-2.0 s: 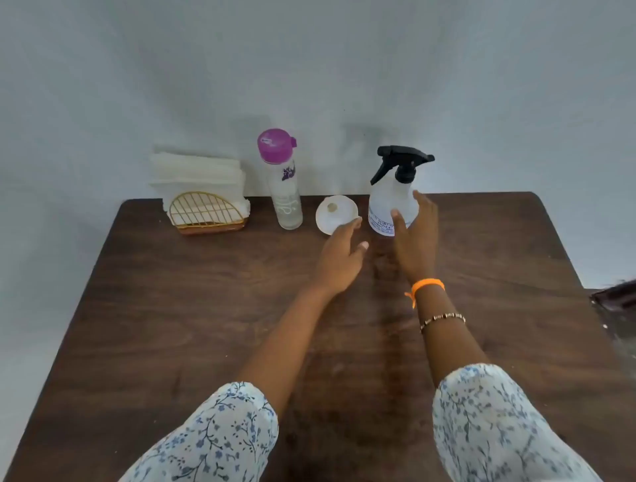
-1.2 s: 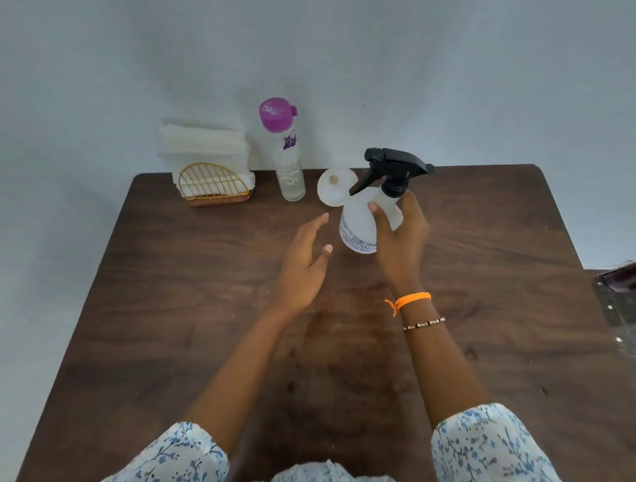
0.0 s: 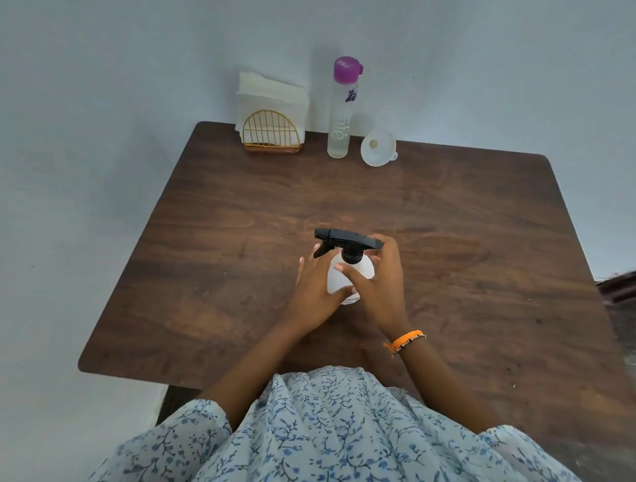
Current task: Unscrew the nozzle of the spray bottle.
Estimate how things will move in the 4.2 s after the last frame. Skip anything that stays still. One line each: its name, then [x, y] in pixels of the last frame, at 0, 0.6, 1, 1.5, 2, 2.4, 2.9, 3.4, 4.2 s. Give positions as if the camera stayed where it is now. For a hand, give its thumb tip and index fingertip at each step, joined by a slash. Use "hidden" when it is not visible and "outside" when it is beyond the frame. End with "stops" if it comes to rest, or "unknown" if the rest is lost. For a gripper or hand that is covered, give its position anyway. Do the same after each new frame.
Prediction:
black spray nozzle with tube: [349, 242] [349, 242] [350, 240] [350, 245] [359, 246] [359, 245] [362, 239] [358, 217] [399, 179]
right hand: [336, 264]/[362, 242] [345, 258]/[356, 243] [338, 254]/[353, 239] [344, 260]/[343, 237] [353, 259]/[353, 238] [372, 278]/[365, 237] [360, 251]/[359, 240] [367, 229]/[356, 228] [381, 204]/[389, 185]

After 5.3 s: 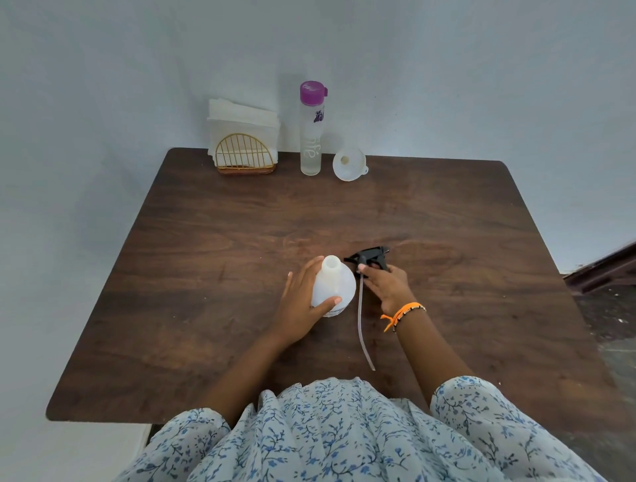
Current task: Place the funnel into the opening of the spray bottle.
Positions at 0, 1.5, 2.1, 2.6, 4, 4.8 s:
white spray bottle body: [334, 287] [329, 285] [329, 285] [329, 285] [331, 291] [319, 286]
white plastic funnel: [349, 164] [349, 164] [344, 169] [347, 193] [336, 244] [337, 246]
left hand: [339, 294]/[324, 257] [315, 203]/[319, 192] [325, 180]/[326, 171] [323, 199]/[328, 187] [333, 267]/[330, 244] [307, 252]/[310, 240]
right hand: [357, 269]/[363, 267] [361, 192]/[355, 188] [359, 167]/[356, 162] [365, 186]/[359, 185] [357, 225]/[349, 212] [375, 201]/[356, 215]

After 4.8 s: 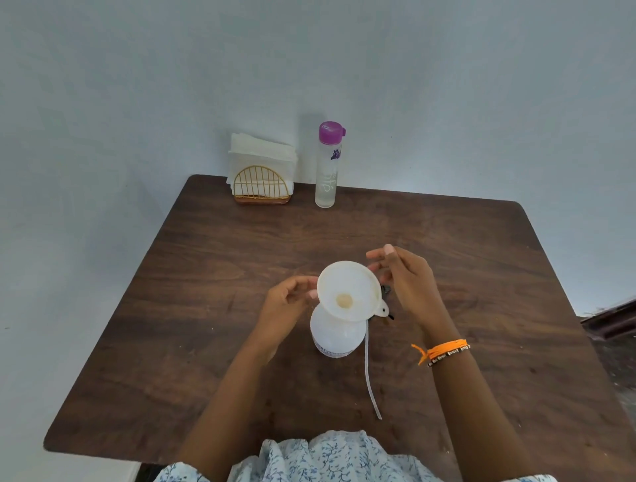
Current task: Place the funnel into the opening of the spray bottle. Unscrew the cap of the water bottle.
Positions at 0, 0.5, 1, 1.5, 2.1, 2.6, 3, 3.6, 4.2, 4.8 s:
clear water bottle: [328, 173] [328, 173] [328, 171] [336, 131] [401, 31] outside outside outside outside outside
purple bottle cap: [331, 132] [331, 132] [332, 137] [342, 71] outside outside outside outside outside outside
left hand: [317, 291]/[322, 279] [316, 217]/[323, 210] [313, 217]/[319, 210] [325, 188]/[309, 158] [411, 135]/[372, 90] [433, 102]/[387, 34] [442, 92]/[380, 31] [427, 107]/[381, 56] [416, 105]/[376, 47] [416, 108]/[377, 48]
right hand: [389, 246]/[369, 258] [345, 193]/[345, 187] [319, 183]/[333, 172] [321, 146]/[338, 129] [374, 51]/[405, 32] outside outside outside outside outside

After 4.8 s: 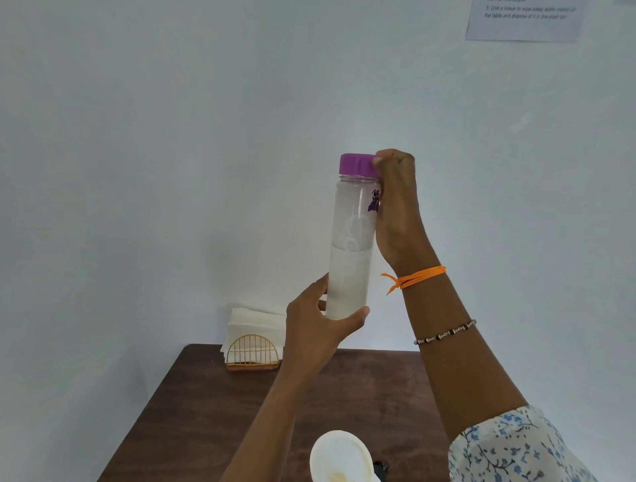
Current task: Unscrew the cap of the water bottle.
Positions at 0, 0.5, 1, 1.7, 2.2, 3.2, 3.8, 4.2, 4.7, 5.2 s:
clear water bottle: [353, 244] [356, 248] [358, 247] [359, 249] [362, 249] [365, 251] [364, 251] [367, 253] [361, 269] [346, 284]
purple bottle cap: [360, 165] [366, 167] [368, 166] [369, 167] [377, 170] [380, 173] [380, 170] [393, 162] [409, 287] [401, 453]
left hand: [368, 304]/[340, 272] [372, 308]/[344, 273] [372, 306]/[344, 272] [374, 307]/[344, 274] [376, 308]/[346, 272] [377, 310]/[347, 273] [378, 309]/[348, 269] [377, 316]/[349, 279] [373, 333]/[345, 290] [365, 351]/[342, 315]
right hand: [373, 162]/[377, 158] [377, 162]/[355, 162] [372, 160]/[376, 152] [363, 152]/[376, 157] [372, 147]/[381, 160] [364, 153]/[382, 163] [358, 165]/[378, 158] [398, 154]/[389, 139] [408, 278]/[414, 275] [387, 454]/[404, 462]

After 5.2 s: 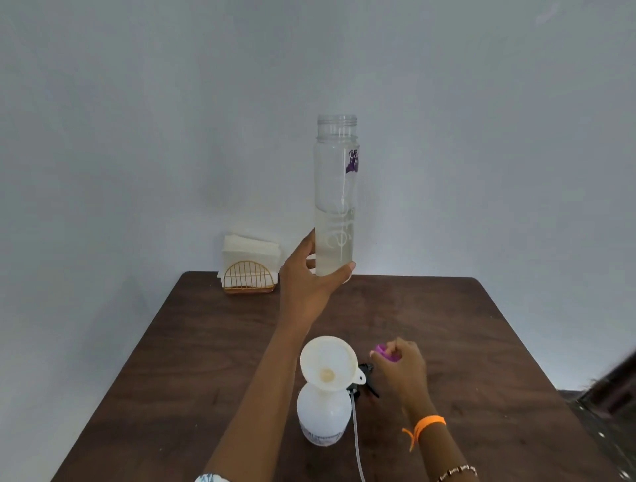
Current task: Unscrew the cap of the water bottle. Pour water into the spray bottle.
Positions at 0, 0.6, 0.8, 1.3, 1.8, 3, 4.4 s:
clear water bottle: [336, 199] [342, 211] [340, 213] [351, 207] [358, 217] [376, 344] [394, 363]
purple bottle cap: [384, 353] [386, 416] stops
left hand: [353, 264]/[331, 231] [358, 277]/[335, 242] [357, 279]/[334, 244] [359, 275]/[335, 233] [367, 288]/[344, 248] [343, 390]/[329, 339] [345, 388]/[319, 332]
right hand: [372, 356]/[387, 361] [365, 419]/[385, 397] [371, 349]/[380, 347] [330, 205]/[356, 175] [337, 201]/[357, 188] [355, 349]/[368, 312] [365, 373]/[372, 333]

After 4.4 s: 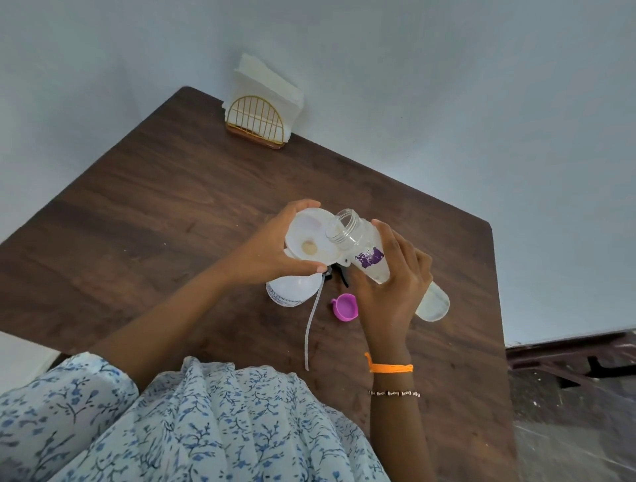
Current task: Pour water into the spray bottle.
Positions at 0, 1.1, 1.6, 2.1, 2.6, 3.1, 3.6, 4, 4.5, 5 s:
clear water bottle: [386, 263] [394, 258] stops
right hand: [351, 261]/[377, 225] [356, 250]/[373, 218] [360, 252]/[374, 216] [360, 250]/[374, 216] [361, 251]/[373, 214] stops

